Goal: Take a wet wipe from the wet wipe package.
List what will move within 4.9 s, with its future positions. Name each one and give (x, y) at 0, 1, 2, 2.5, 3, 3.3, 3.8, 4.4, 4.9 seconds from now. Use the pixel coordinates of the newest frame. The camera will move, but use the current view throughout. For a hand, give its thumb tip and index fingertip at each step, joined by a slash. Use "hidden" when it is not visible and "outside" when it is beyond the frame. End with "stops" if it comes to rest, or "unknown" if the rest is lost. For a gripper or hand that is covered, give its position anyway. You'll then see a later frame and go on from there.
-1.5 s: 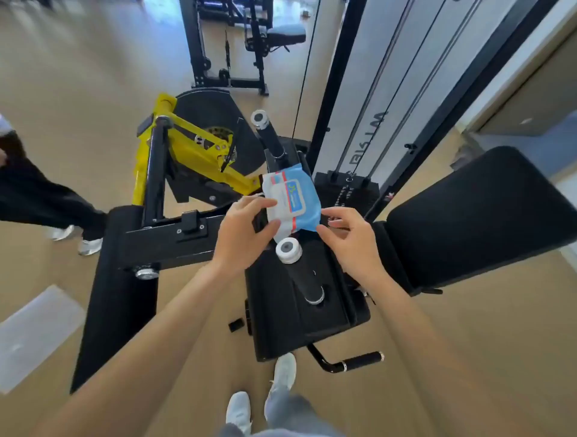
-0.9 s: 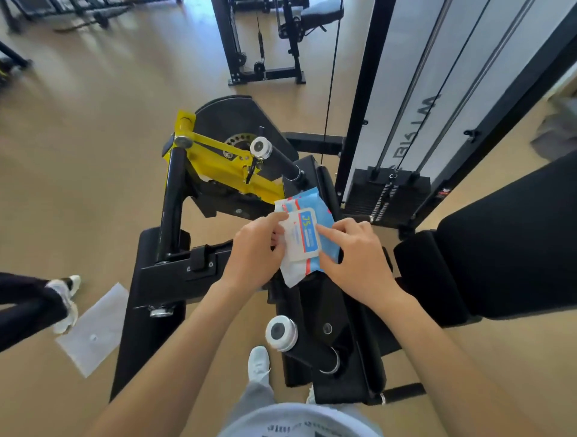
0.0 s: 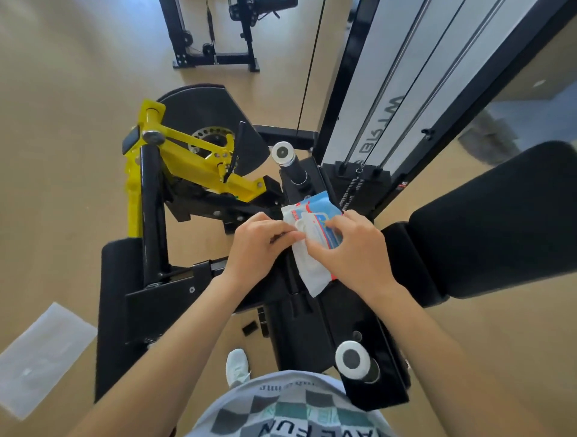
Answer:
blue and white wet wipe package: (313, 239) (325, 243) (318, 241) (316, 239) (317, 240) stops
left hand: (302, 232)/(296, 232) (328, 254)/(325, 237) (297, 206)/(293, 203) (312, 243)/(305, 218) stops
right hand: (306, 236)/(327, 234) (332, 254)/(340, 232) (321, 238)/(306, 220) (317, 236)/(314, 231) (315, 225)/(320, 230) (319, 232)/(320, 223) (323, 217)/(325, 222) (317, 228)/(320, 231) (337, 196)/(339, 205)

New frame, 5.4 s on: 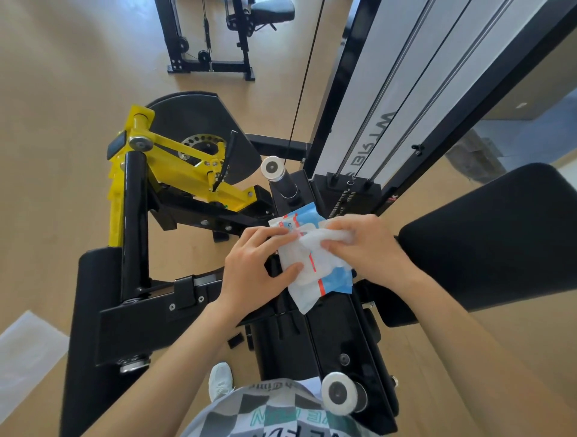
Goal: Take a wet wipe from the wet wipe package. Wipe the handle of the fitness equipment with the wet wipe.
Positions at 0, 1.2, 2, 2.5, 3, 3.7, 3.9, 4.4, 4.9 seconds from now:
white wet wipe: (326, 238) (355, 241) (334, 255) (319, 241) (279, 193) (279, 185) (279, 186) (286, 185) (290, 192)
left hand: (300, 261)/(292, 234) (290, 264)/(304, 267) (309, 261)/(304, 245) (284, 235)/(280, 246) (254, 189)/(254, 191) (257, 166)/(265, 160) (258, 179)/(267, 163) (275, 188)/(272, 166) (284, 194)/(286, 182)
right hand: (322, 240)/(320, 233) (356, 225)/(345, 226) (332, 245)/(328, 233) (343, 239)/(340, 231) (315, 179)/(317, 179) (294, 181)/(284, 161) (288, 181)/(282, 160) (288, 180)/(281, 163) (292, 191)/(287, 177)

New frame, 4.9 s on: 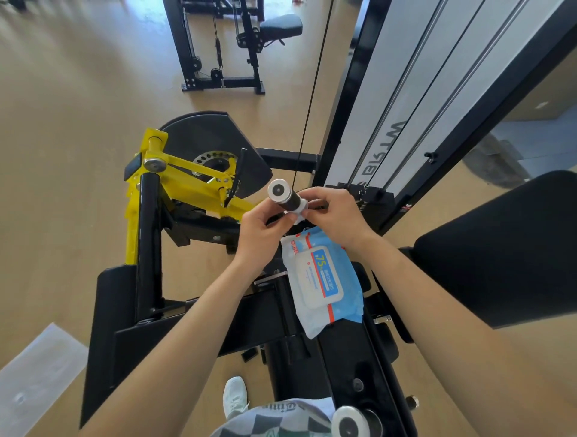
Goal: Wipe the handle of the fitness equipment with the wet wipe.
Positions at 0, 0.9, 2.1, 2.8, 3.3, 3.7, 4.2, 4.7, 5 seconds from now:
white wet wipe: (298, 211) (297, 223) (379, 432) outside outside outside outside outside outside
left hand: (292, 213)/(294, 201) (288, 221)/(286, 224) (343, 434)/outside (332, 436)/(337, 430) outside outside outside/(347, 428) outside outside
right hand: (300, 210)/(295, 196) (304, 216)/(305, 214) (386, 421)/(371, 401) outside/(367, 410) outside/(376, 417) outside/(370, 401) outside/(370, 401) outside/(380, 415) outside/(377, 411)

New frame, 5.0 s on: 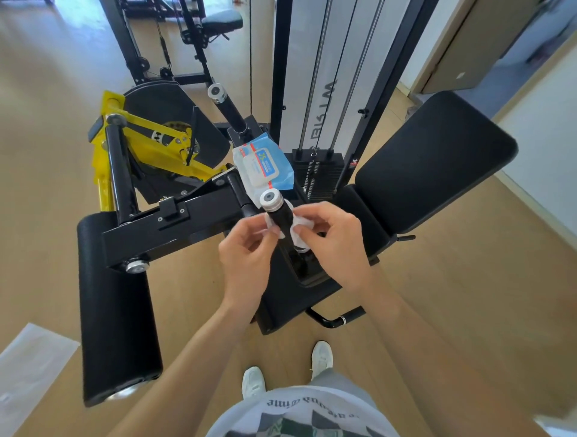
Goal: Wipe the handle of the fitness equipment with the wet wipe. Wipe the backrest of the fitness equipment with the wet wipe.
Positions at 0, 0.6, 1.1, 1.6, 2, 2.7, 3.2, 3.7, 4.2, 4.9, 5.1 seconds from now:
white wet wipe: (300, 229) (339, 240) (425, 238) (400, 225) (373, 203) (338, 186) (323, 221) (310, 199) (331, 243) (296, 173) (291, 162)
left hand: (274, 229)/(276, 222) (314, 267)/(322, 259) (420, 232)/(416, 216) (394, 216)/(390, 221) (369, 212)/(368, 196) (338, 215)/(330, 208) (325, 245)/(314, 236) (328, 255)/(317, 247) (327, 257)/(317, 249) (332, 234)/(323, 223) (316, 213)/(298, 207)
right hand: (296, 225)/(296, 208) (354, 249)/(347, 231) (431, 220)/(420, 212) (412, 211)/(404, 210) (387, 201)/(373, 204) (339, 187)/(338, 186) (345, 248)/(326, 228) (329, 224)/(310, 209) (355, 268)/(338, 254) (310, 196)/(293, 176) (305, 186)/(288, 165)

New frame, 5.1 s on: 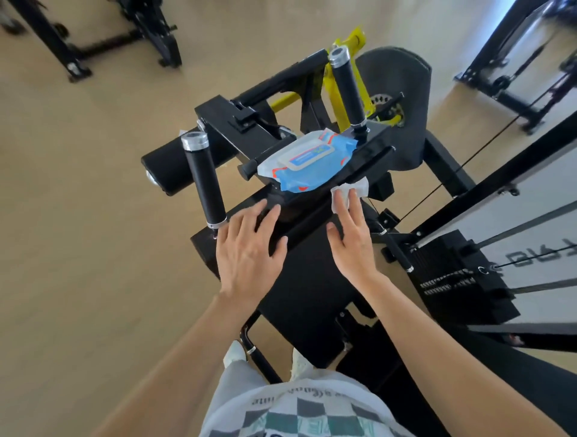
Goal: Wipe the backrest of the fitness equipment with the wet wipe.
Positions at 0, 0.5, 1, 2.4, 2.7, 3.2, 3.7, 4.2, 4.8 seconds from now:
white wet wipe: (350, 192) (368, 174) (381, 172) (362, 195) (370, 190) (361, 196) (357, 200) (371, 191) (318, 234)
left hand: (277, 235)/(271, 208) (282, 227)/(269, 206) (284, 226)/(270, 206) (282, 231)/(269, 205) (282, 230)/(269, 206) (282, 229)/(269, 206) (284, 228)/(270, 206) (283, 229)/(269, 205) (255, 242)/(253, 221)
right hand: (334, 225)/(340, 189) (351, 200)/(361, 170) (363, 198)/(377, 168) (359, 197)/(359, 188) (408, 172)/(374, 181) (392, 183)/(362, 187) (387, 185)/(355, 189) (402, 180)/(371, 180) (353, 217)/(319, 225)

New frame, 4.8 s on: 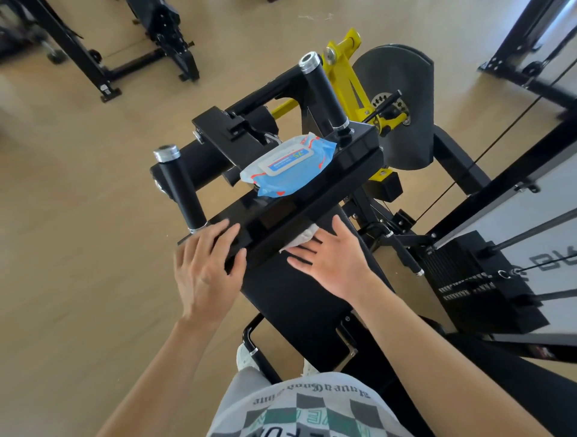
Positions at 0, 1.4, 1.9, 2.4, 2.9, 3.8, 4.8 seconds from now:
white wet wipe: (300, 238) (269, 259) (228, 282) (252, 264) (325, 205) (331, 200) (382, 153)
left hand: (233, 246)/(230, 226) (203, 268)/(198, 247) (202, 268)/(199, 247) (197, 265)/(194, 249) (260, 241)/(259, 214) (281, 224)/(276, 202) (319, 197)/(318, 179)
right hand: (334, 220)/(302, 229) (271, 269)/(269, 259) (210, 323)/(223, 286) (226, 298)/(246, 263) (305, 232)/(320, 200) (317, 236)/(324, 201) (400, 128)/(368, 146)

